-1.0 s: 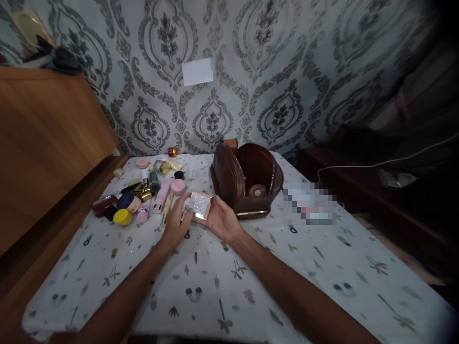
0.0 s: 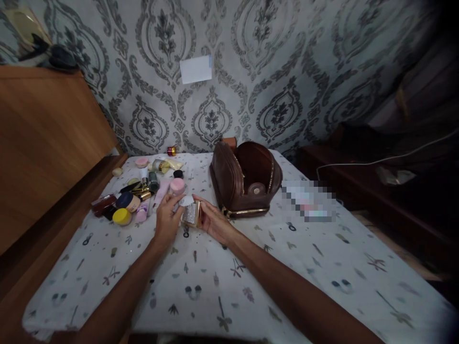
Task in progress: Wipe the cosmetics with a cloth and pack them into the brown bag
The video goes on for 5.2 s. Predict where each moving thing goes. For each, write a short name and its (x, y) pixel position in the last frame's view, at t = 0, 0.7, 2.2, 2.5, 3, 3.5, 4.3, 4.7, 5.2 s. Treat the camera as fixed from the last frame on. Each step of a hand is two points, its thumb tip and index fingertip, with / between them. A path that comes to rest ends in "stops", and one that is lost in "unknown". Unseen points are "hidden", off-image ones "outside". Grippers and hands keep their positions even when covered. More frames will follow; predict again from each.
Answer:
square gold glitter compact: (192, 213) (192, 214) (198, 207) (198, 204) (198, 201) (193, 211) (205, 203) (204, 195) (195, 197)
white wiping cloth: (186, 203) (189, 204) (187, 204) (194, 206) (191, 205) (176, 205) (196, 224) (181, 223) (187, 227)
left hand: (183, 204)/(187, 196) (183, 206)/(190, 195) (182, 206)/(188, 194) (189, 213)/(195, 202) (185, 210)/(192, 199) (179, 199)/(183, 192) (198, 218)/(203, 220) (187, 206)/(188, 202) (192, 209)/(189, 193)
right hand: (200, 202)/(193, 196) (199, 203)/(193, 198) (206, 196)/(200, 193) (207, 195)/(204, 190) (196, 209)/(196, 200) (198, 207)/(197, 200) (208, 193)/(201, 197) (209, 196)/(210, 190) (203, 202)/(205, 180)

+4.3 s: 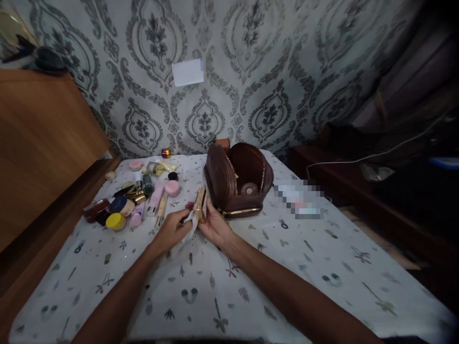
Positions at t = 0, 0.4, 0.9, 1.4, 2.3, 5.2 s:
square gold glitter compact: (200, 204) (198, 197) (190, 199) (192, 205) (244, 145) hidden
white wiping cloth: (191, 226) (176, 225) (183, 229) (173, 218) (193, 220) hidden
left hand: (193, 220)/(198, 221) (181, 208)/(183, 204) (186, 212)/(183, 196) (178, 211)/(180, 201) (192, 220)/(195, 209) unknown
right hand: (203, 195)/(196, 198) (203, 198)/(204, 192) (197, 204)/(199, 182) (212, 200)/(203, 192) (248, 150)/(238, 141) unknown

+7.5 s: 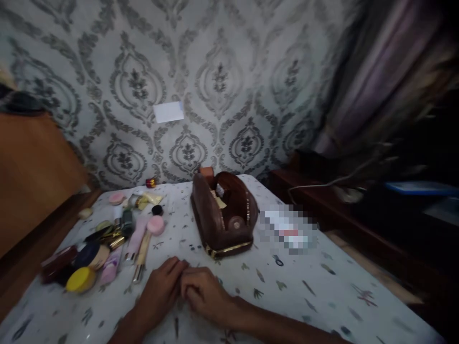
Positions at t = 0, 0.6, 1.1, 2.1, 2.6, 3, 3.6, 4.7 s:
white wiping cloth: hidden (156, 259) hidden hidden hidden hidden hidden (173, 248)
round pink-lidded jar with white base: (116, 198) (116, 198) (116, 198) (116, 198) (128, 208) (141, 220) (179, 253) (176, 276)
left hand: (177, 277)/(190, 269) (150, 250)/(155, 254) (111, 194)/(102, 205) unknown
right hand: (190, 294)/(189, 302) (161, 255)/(155, 255) (162, 271)/(152, 272) unknown

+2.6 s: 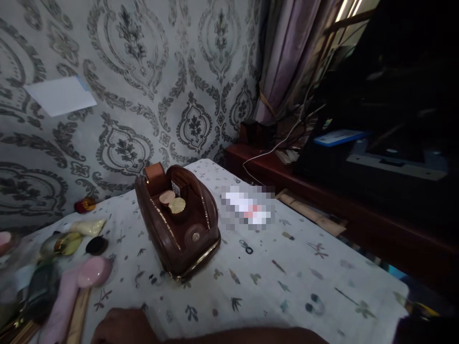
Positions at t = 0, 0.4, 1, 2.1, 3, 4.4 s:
white wiping cloth: hidden hidden hidden (102, 320) outside (128, 330)
round pink-lidded jar with white base: (43, 263) (63, 277) (119, 316) outside outside hidden
right hand: outside (94, 331)/(90, 329) (129, 309)/(129, 302) outside outside (117, 339)/(117, 310)

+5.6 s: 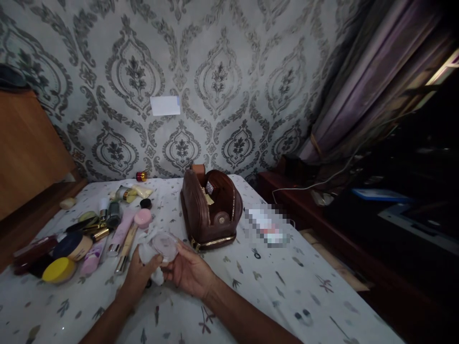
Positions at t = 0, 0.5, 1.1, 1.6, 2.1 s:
white wiping cloth: (151, 258) (151, 263) (152, 269) (157, 268) (159, 260)
round pink-lidded jar with white base: (164, 247) (157, 258) (164, 246) (168, 241) (205, 191)
right hand: (176, 242)/(165, 239) (166, 253)/(157, 246) (168, 248)/(170, 235) (170, 244)/(173, 231) (210, 191)/(213, 173)

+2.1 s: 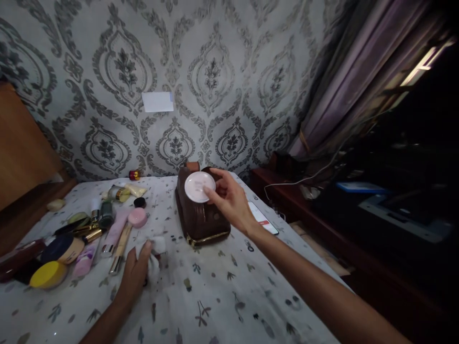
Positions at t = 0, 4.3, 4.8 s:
white wiping cloth: (155, 258) (145, 254) (150, 258)
round pink-lidded jar with white base: (199, 187) (157, 249) (165, 261)
left hand: (151, 239)/(153, 248) (151, 237)/(147, 238) unknown
right hand: (204, 188)/(208, 170) (188, 213)/(178, 206) (167, 264)/(167, 246)

